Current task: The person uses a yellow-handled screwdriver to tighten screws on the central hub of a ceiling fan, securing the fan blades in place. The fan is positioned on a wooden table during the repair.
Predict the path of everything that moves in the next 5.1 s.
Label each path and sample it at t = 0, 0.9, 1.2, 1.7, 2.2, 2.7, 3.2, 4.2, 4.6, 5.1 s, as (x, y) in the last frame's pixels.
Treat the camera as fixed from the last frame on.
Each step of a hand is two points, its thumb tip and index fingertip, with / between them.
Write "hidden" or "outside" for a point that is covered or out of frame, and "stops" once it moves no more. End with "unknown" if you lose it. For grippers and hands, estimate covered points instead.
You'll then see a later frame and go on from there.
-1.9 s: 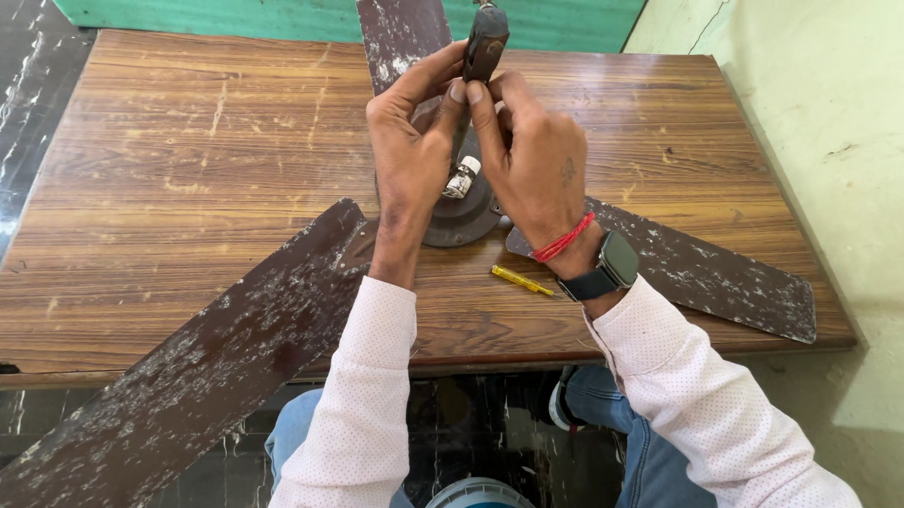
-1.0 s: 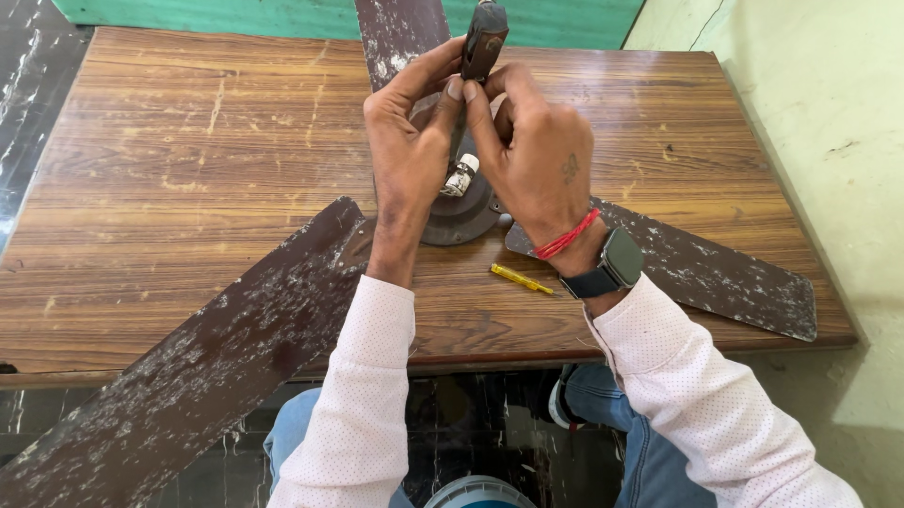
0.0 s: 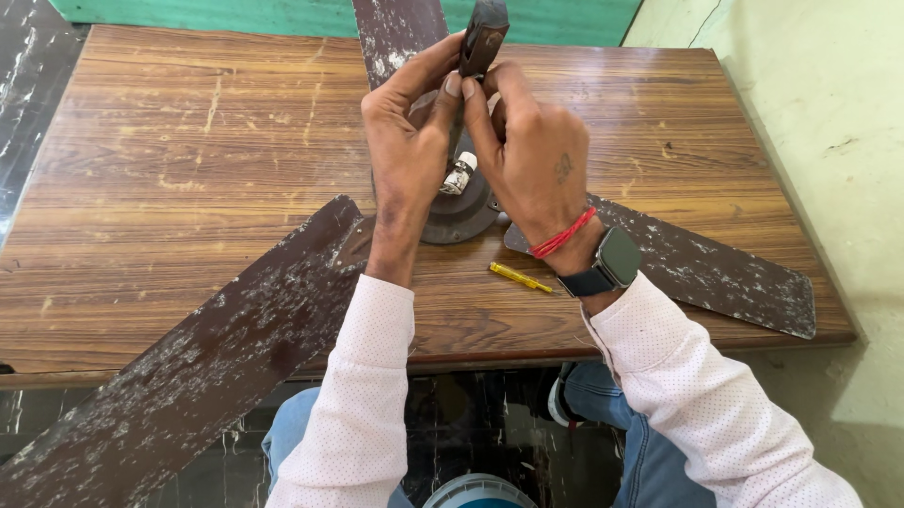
brown three-blade ceiling fan: (451, 199) (455, 196) (457, 199) (455, 199) (443, 199) (438, 202) (438, 193) (435, 141) (434, 131) (441, 114)
left hand: (459, 77)/(461, 34) (467, 78)/(462, 32) (463, 76)/(465, 32) (444, 43)/(461, 38) (440, 38)/(453, 85) (445, 46)/(474, 59) (444, 43)/(479, 78) (451, 31)/(482, 58) (444, 28)/(472, 56) (459, 33)/(475, 43)
right hand: (466, 84)/(483, 93) (476, 78)/(484, 104) (481, 73)/(479, 108) (481, 81)/(453, 110) (481, 82)/(452, 105) (484, 88)/(463, 105) (485, 79)/(456, 99) (496, 68)/(459, 85) (484, 63)/(453, 81) (500, 62)/(477, 81)

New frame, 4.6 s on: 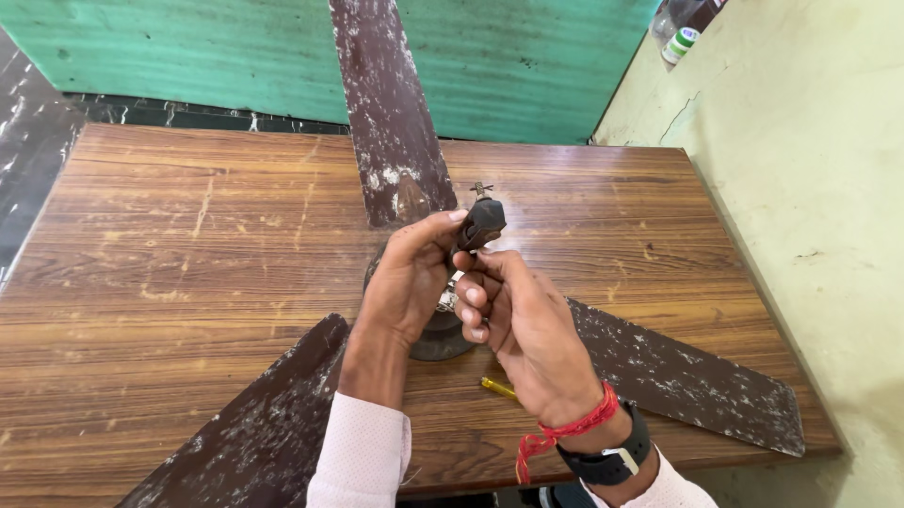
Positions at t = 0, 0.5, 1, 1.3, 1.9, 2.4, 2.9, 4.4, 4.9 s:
brown three-blade ceiling fan: (441, 310) (447, 292) (452, 285) (451, 290) (454, 288) (456, 286) (448, 277) stops
left hand: (449, 214)/(475, 230) (463, 214)/(477, 218) (463, 213)/(480, 215) (455, 214)/(479, 217) (472, 249)/(470, 231) (457, 264)/(450, 243) (442, 273)/(431, 248) (450, 267)/(422, 240) (454, 264)/(436, 246)
right hand: (488, 256)/(459, 270) (502, 248)/(482, 267) (505, 249)/(479, 264) (498, 246)/(457, 260) (477, 301)/(471, 301) (480, 351)/(478, 291) (482, 339)/(477, 297) (482, 338)/(482, 310) (484, 330)/(486, 310)

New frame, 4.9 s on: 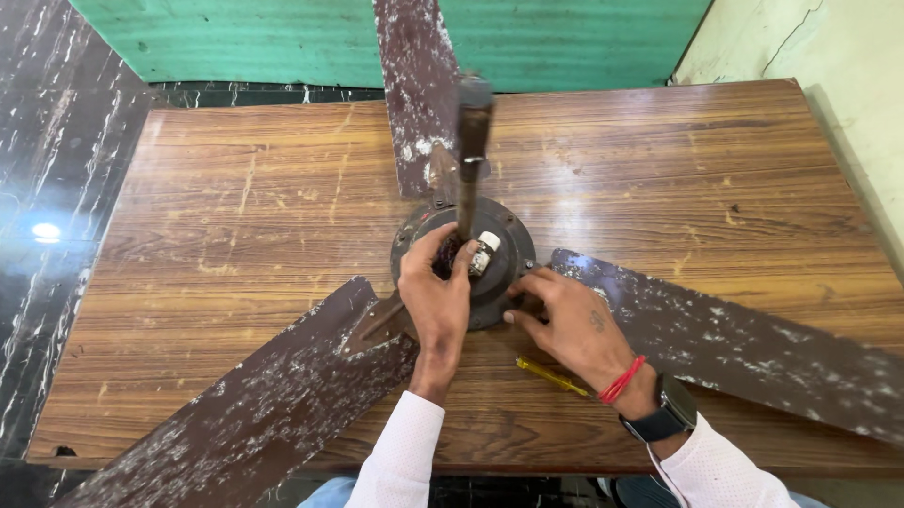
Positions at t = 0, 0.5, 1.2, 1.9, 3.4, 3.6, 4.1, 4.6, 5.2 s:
yellow-handled screwdriver: (552, 377) (552, 377) (552, 377) hidden (562, 277) (563, 279) (570, 283) (571, 288) (565, 295)
left hand: (473, 247)/(454, 227) (451, 238)/(431, 221) (486, 245)/(460, 238) (477, 244)/(457, 233) (454, 230)/(423, 217) (468, 234)/(432, 219) (488, 244)/(435, 206) (488, 250)/(452, 212) (488, 266)/(465, 254)
right hand: (506, 319)/(510, 296) (507, 309)/(516, 296) (517, 312)/(520, 299) (519, 362)/(512, 351) (534, 301)/(545, 280) (537, 301)/(547, 280) (543, 299)/(553, 280) (544, 310)/(553, 285) (541, 318)/(541, 284)

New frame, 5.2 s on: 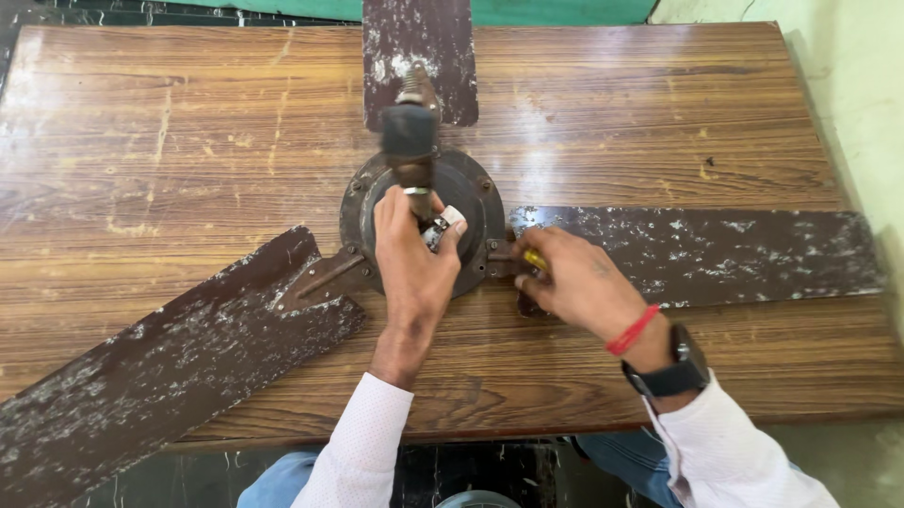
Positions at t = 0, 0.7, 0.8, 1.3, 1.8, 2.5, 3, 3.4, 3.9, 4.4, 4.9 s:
yellow-handled screwdriver: (535, 260) (518, 234) (525, 238) (518, 229) (509, 233) stops
left hand: (461, 225)/(437, 211) (456, 233)/(419, 178) (460, 230)/(416, 176) (465, 235)/(417, 178) (468, 236)/(421, 180) (465, 232)/(421, 176) (460, 227)/(417, 168) (443, 196)/(406, 155) (446, 198)/(433, 191) (444, 199)/(428, 181) (443, 197)/(423, 173)
right hand: (514, 282)/(516, 247) (520, 232)/(524, 205) (528, 238)/(535, 207) (527, 232)/(530, 208) (510, 237)/(511, 213) (513, 238)/(507, 215) (506, 240)/(503, 215) (511, 241)/(504, 213) (500, 244)/(502, 207) (509, 235)/(515, 207) (518, 232)/(522, 208)

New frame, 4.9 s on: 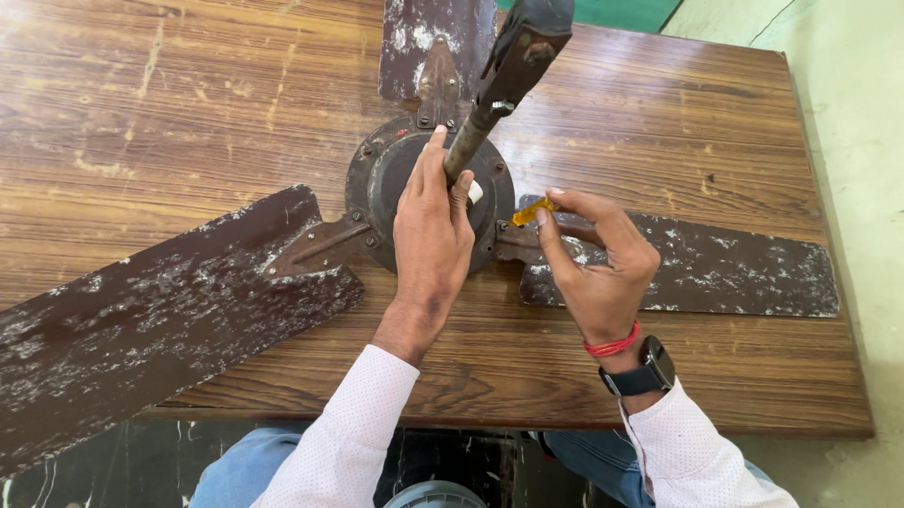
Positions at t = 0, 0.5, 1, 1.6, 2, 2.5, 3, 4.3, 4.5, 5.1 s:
left hand: (468, 171)/(450, 145) (468, 172)/(444, 130) (465, 170)/(441, 130) (466, 170)/(442, 129) (468, 172)/(443, 133) (490, 215)/(456, 136) (492, 239)/(451, 135) stops

